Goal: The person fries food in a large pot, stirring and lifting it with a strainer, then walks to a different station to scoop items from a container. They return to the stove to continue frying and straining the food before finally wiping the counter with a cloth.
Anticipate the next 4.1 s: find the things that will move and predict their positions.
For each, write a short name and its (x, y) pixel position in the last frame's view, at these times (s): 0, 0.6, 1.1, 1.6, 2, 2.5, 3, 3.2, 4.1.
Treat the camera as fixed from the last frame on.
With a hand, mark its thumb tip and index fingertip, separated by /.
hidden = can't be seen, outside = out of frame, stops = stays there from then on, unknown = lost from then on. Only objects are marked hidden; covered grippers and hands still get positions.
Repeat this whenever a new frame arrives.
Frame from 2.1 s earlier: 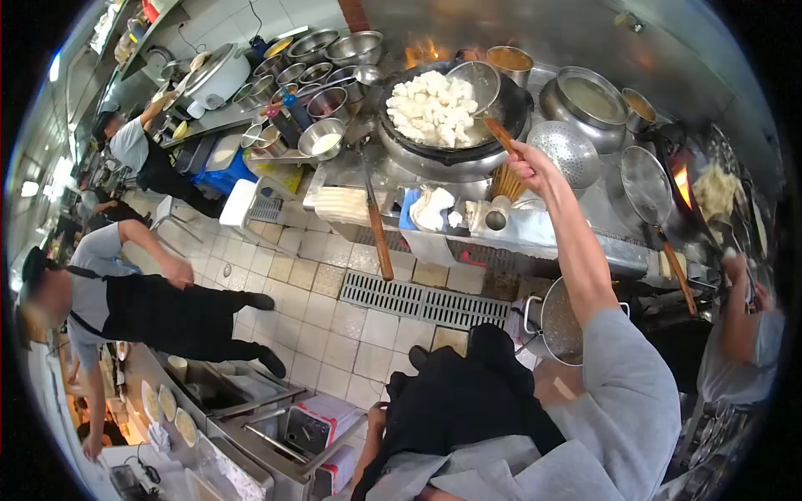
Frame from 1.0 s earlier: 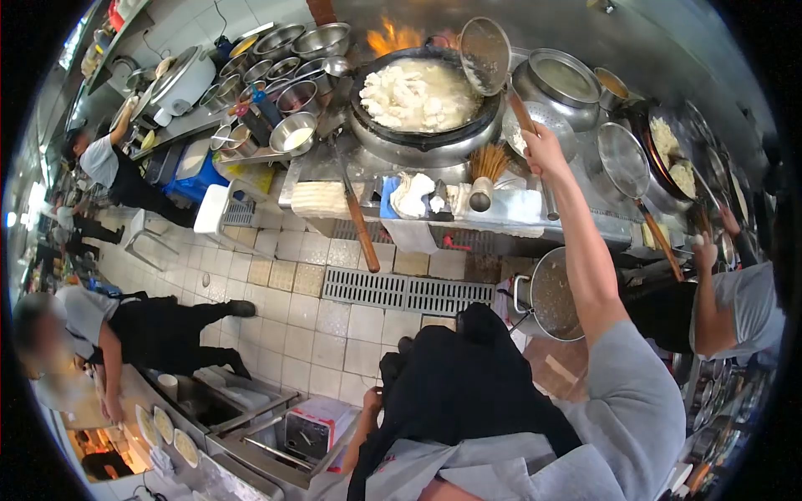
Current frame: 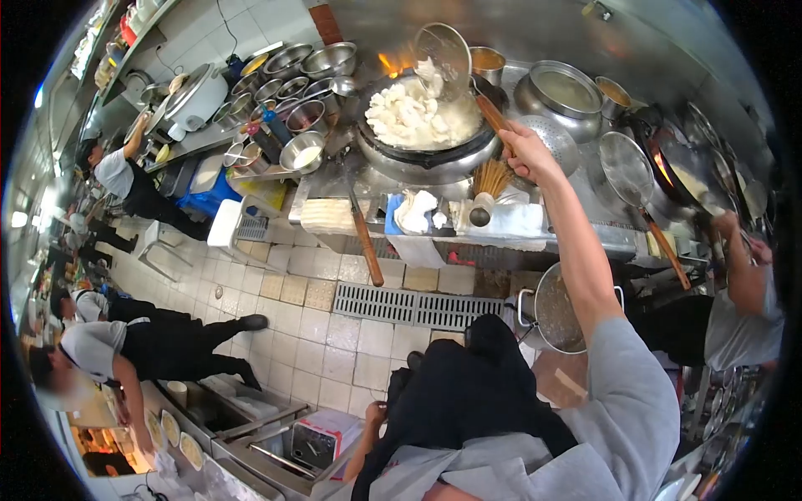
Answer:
wire mesh strainer with wooden handle: (445, 65) (460, 93) (525, 96) (546, 136) (480, 81) (453, 101) (447, 96) (449, 87) (463, 67)
left hand: (387, 409)/(385, 405) (385, 391)/(385, 386) (384, 387)/(385, 381) (385, 387)/(384, 381) (391, 394)/(390, 388) (398, 409)/(398, 404) (392, 416)/(392, 410) (391, 416)/(389, 411) (386, 391)/(384, 388)
right hand: (503, 134)/(498, 127) (524, 188)/(520, 173) (563, 219)/(566, 199) (566, 227)/(575, 209) (523, 152)/(521, 139) (484, 143)/(483, 153) (488, 141)/(489, 149) (499, 143)/(494, 142) (520, 145)/(516, 133)

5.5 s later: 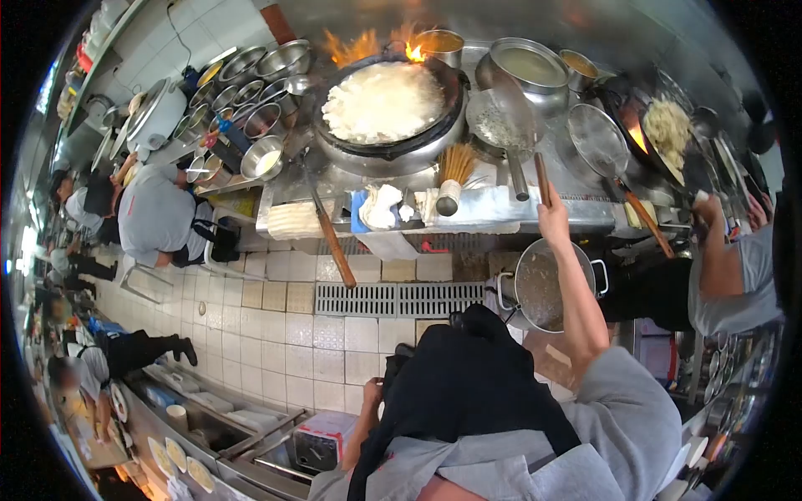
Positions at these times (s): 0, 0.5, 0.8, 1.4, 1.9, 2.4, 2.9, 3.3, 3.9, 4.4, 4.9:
wire mesh strainer with wooden handle: (515, 110) (344, 93) (308, 113) (329, 61) (383, 91) (379, 129) (341, 136) (320, 120) (378, 77) (326, 114) (322, 110)
left hand: (387, 382)/(383, 378) (391, 391)/(386, 389) (400, 403)/(396, 403) (402, 412)/(398, 410) (392, 397)/(386, 397) (389, 396)/(385, 394) (388, 398)/(383, 394) (388, 396)/(384, 391) (389, 410)/(384, 406) (383, 392)/(380, 388) (388, 404)/(383, 401)
right hand: (545, 205)/(552, 180) (449, 181)/(445, 164) (392, 171)/(390, 158) (406, 107)/(407, 88) (488, 133)/(475, 111) (545, 115)/(521, 94) (456, 171)/(448, 149) (393, 179)/(397, 160) (455, 118)/(455, 96) (416, 175)/(416, 165) (372, 171)/(377, 158)

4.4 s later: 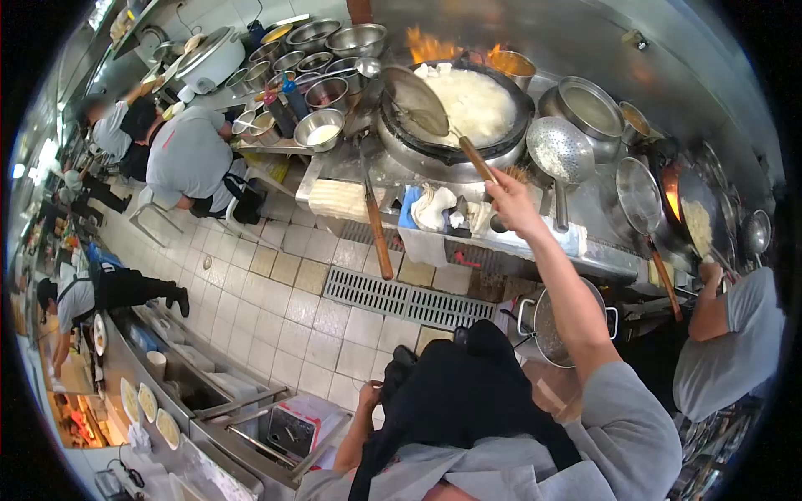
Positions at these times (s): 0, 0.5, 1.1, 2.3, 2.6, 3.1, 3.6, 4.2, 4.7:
wire mesh strainer with wooden handle: (417, 103) (410, 98) (432, 90) (467, 64) (471, 81) (488, 92) (510, 82) (493, 105) (494, 60)
left hand: (384, 389)/(381, 385) (386, 402)/(381, 398) (380, 407)/(377, 403) (377, 389)/(377, 384) (377, 405)/(376, 401) (374, 381)/(373, 374) (374, 391)/(372, 386) (369, 385)/(369, 380) (385, 349)/(388, 342)
right hand: (491, 186)/(489, 177) (444, 171)/(450, 160) (490, 159)/(487, 166) (524, 130)/(526, 110) (513, 167)/(514, 144) (560, 197)/(564, 169) (529, 152)/(527, 154) (508, 166)/(508, 170) (538, 154)/(535, 148)

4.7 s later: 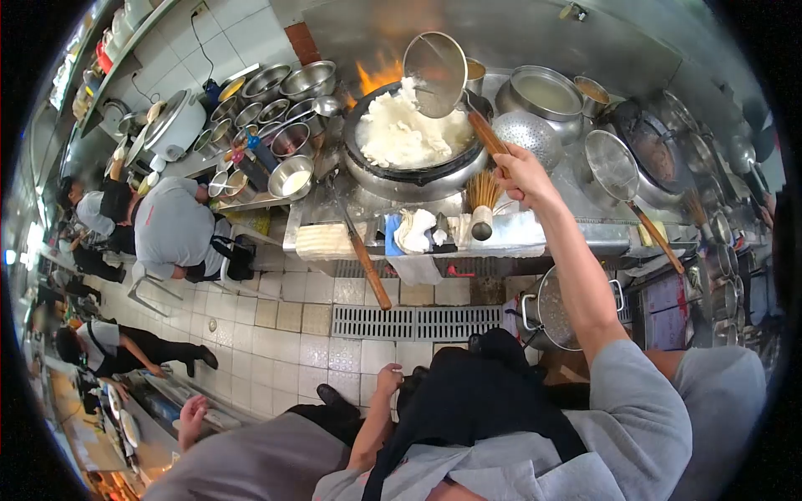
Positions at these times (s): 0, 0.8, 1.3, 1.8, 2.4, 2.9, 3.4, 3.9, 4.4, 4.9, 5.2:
wire mesh strainer with wooden handle: (436, 78) (459, 100) (448, 86) (421, 93) (484, 96) (522, 100) (437, 89) (429, 104) (429, 79) (473, 98) (531, 138)
left hand: (400, 375)/(402, 368) (410, 416)/(411, 414) (400, 408)/(401, 407) (372, 399)/(373, 394) (381, 379)/(379, 374) (384, 394)/(382, 390) (375, 392)/(372, 385) (376, 410)/(377, 405) (380, 402)/(378, 397) stops
right hand: (498, 159)/(495, 153) (500, 153)/(503, 159) (500, 145)/(495, 142) (488, 166)/(483, 161) (529, 197)/(529, 183) (550, 211)/(558, 190) (489, 144)/(484, 142) (484, 152)/(483, 155) (499, 155)/(497, 141) (540, 191)/(538, 180) (561, 215)/(568, 194)

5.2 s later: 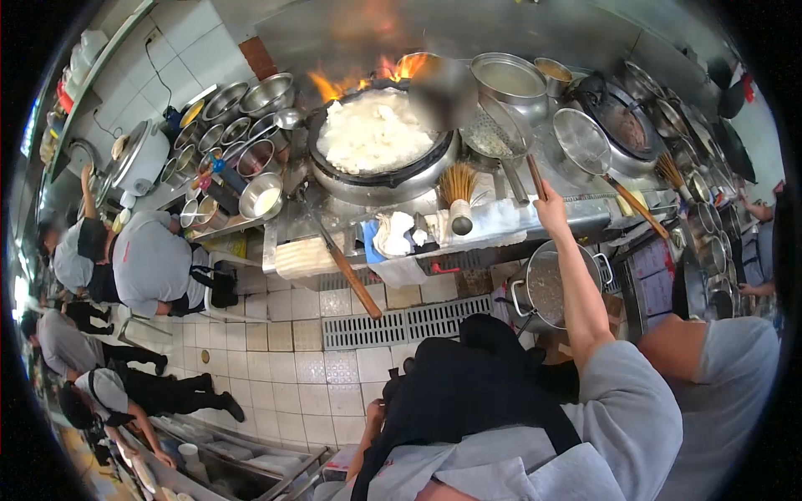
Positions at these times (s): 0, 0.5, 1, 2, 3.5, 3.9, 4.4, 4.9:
wire mesh strainer with wooden handle: (500, 125) (420, 64) (397, 91) (438, 75) (399, 111) (392, 100) (365, 87) (392, 88)
right hand: (539, 199)/(544, 177) (476, 135)/(478, 119) (467, 130)/(461, 128) (508, 169)/(507, 154) (437, 152)/(435, 160) (441, 142)/(437, 148) (433, 147)/(427, 140) (460, 165)/(456, 152)

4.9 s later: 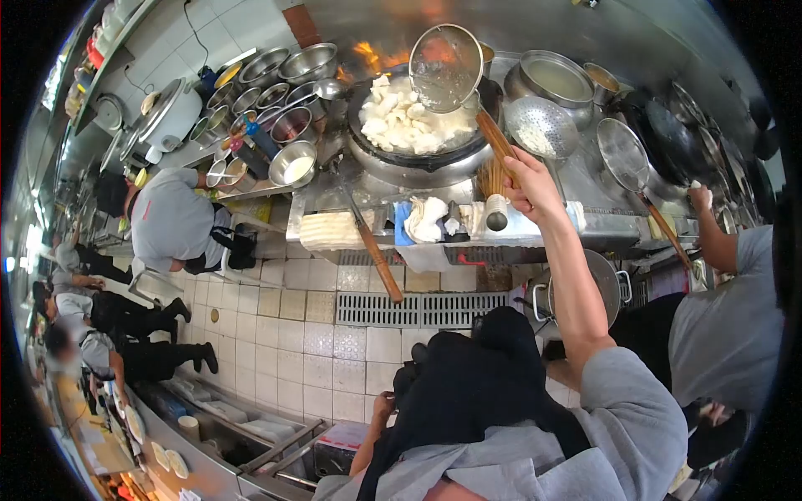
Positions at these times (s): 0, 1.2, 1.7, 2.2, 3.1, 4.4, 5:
wire mesh strainer with wooden handle: (447, 71) (483, 67) (443, 81) (464, 69) (556, 125) (396, 103) (378, 98)
left hand: (397, 399)/(395, 393) (402, 388)/(402, 381) (407, 406)/(403, 403) (404, 401)/(404, 395) (401, 390)/(401, 385) (405, 396)/(400, 392) (403, 414)/(404, 409)
right hand: (509, 161)/(505, 147) (529, 138)/(531, 123) (502, 125)/(497, 130) (547, 132)/(539, 123) (587, 214)/(594, 190) (484, 204)/(481, 186) (476, 135)/(463, 114)

